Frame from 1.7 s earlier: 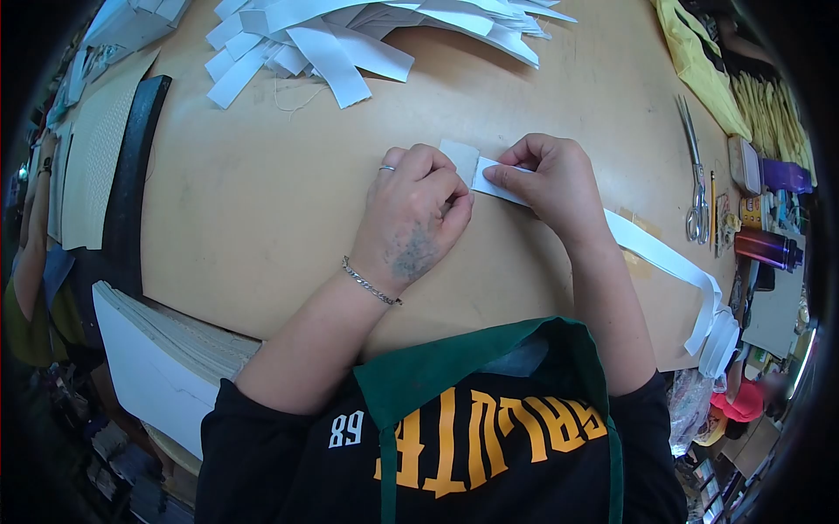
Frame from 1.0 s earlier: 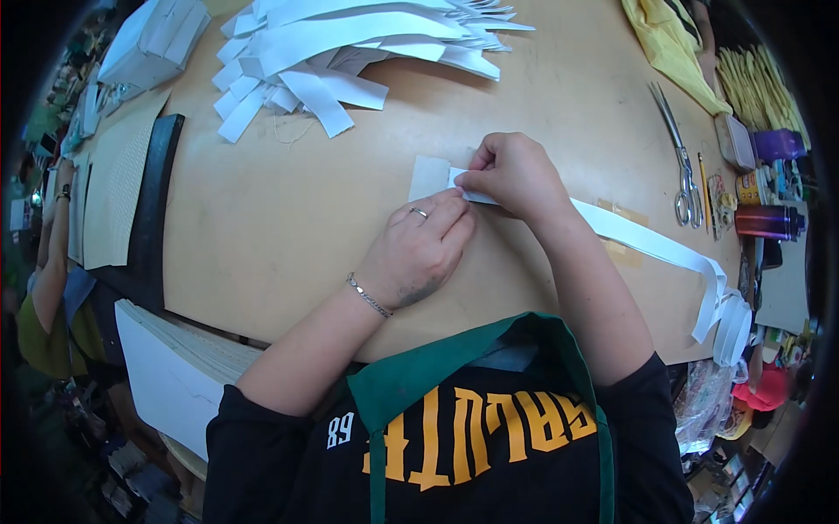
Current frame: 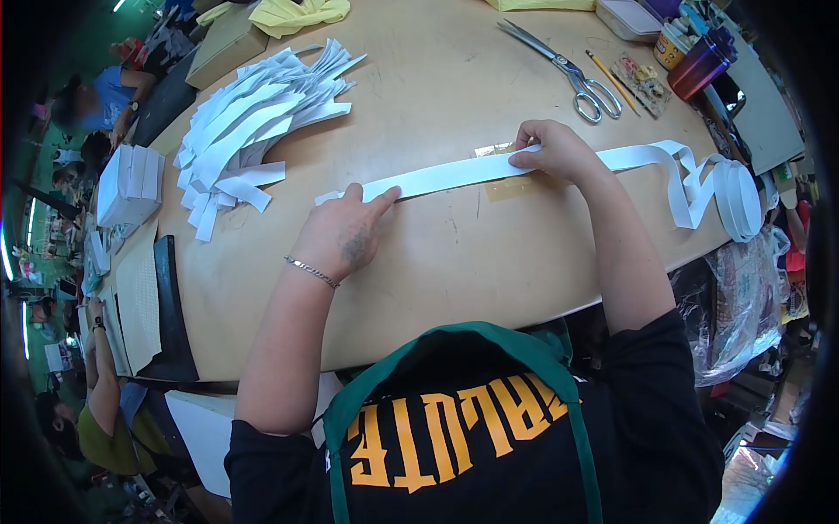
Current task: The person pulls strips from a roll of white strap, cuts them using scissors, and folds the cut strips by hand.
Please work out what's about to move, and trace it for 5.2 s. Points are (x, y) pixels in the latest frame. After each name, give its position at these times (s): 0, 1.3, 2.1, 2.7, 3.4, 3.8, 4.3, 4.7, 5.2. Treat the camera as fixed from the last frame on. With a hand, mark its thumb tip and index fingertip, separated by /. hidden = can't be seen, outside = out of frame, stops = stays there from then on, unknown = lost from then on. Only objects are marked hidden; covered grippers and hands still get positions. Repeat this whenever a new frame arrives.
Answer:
silver scissors: (569, 69) (569, 69) (571, 71) (548, 288) (530, 268) (577, 274) (528, 262) (522, 247) (520, 236)
long white strap from roll: (496, 166) (541, 167) (556, 165) (557, 162) (544, 153) (543, 162) (542, 164) (544, 168) (544, 178)
left hand: (360, 229)/(390, 194) (447, 196)/(464, 181) (447, 190)/(457, 183) (447, 190)/(465, 178) (448, 191)/(467, 180) (446, 191)/(467, 179) (446, 192)/(468, 178) (445, 194)/(472, 174) (443, 202)/(475, 172)
right hand: (515, 162)/(523, 150) (452, 237)/(467, 187) (593, 105)/(599, 100) (564, 349)/(563, 352) (542, 312)/(545, 342) (577, 316)/(580, 340) (527, 304)/(535, 323) (519, 293)/(530, 320) (510, 289)/(524, 310)

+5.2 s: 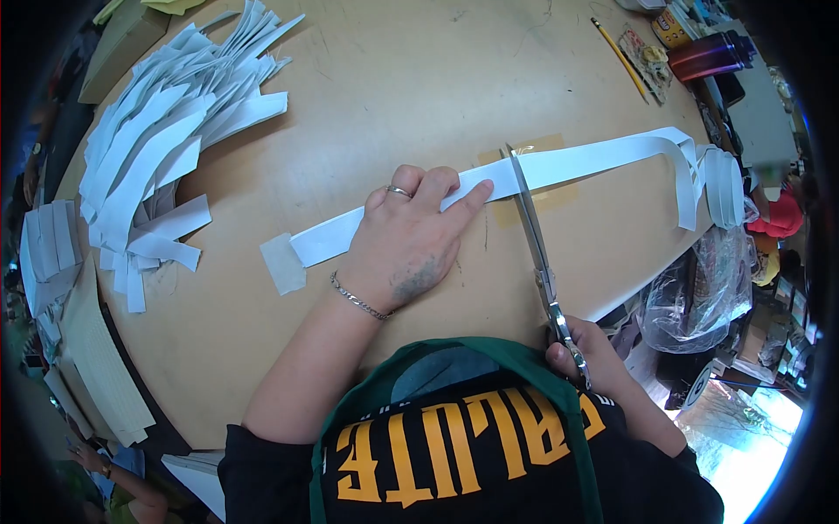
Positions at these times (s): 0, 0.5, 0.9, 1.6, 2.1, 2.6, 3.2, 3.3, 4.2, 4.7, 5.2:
silver scissors: (543, 278) (543, 278) (542, 280) (593, 38) stops
long white strap from roll: (540, 169) (538, 171) (534, 173) (606, 152) (640, 156) (645, 166) (667, 209) (667, 209) (674, 190) (688, 193) (707, 228)
short white strap strip: hidden hidden hidden (415, 211) (419, 207) (404, 212) (393, 273) (316, 309) hidden hidden hidden
left hand: (439, 231)/(481, 191) (437, 231)/(484, 191) (437, 231)/(483, 192) (437, 224)/(483, 193) (434, 228)/(482, 192) (437, 226)/(479, 188) (426, 264)/(424, 255) (298, 304)/(302, 299) (150, 327)/(126, 300) (216, 341)/(189, 307) (515, 282)/(512, 245)
right hand: (540, 354)/(538, 345) (538, 344)/(538, 350) (526, 338)/(535, 352) (601, 79)/(616, 80) (529, 219)/(517, 199) (496, 198)/(491, 166) (505, 254)/(501, 213) (520, 253)/(528, 199) (554, 194)/(577, 159) (561, 191)/(576, 154) (527, 229)/(535, 217)

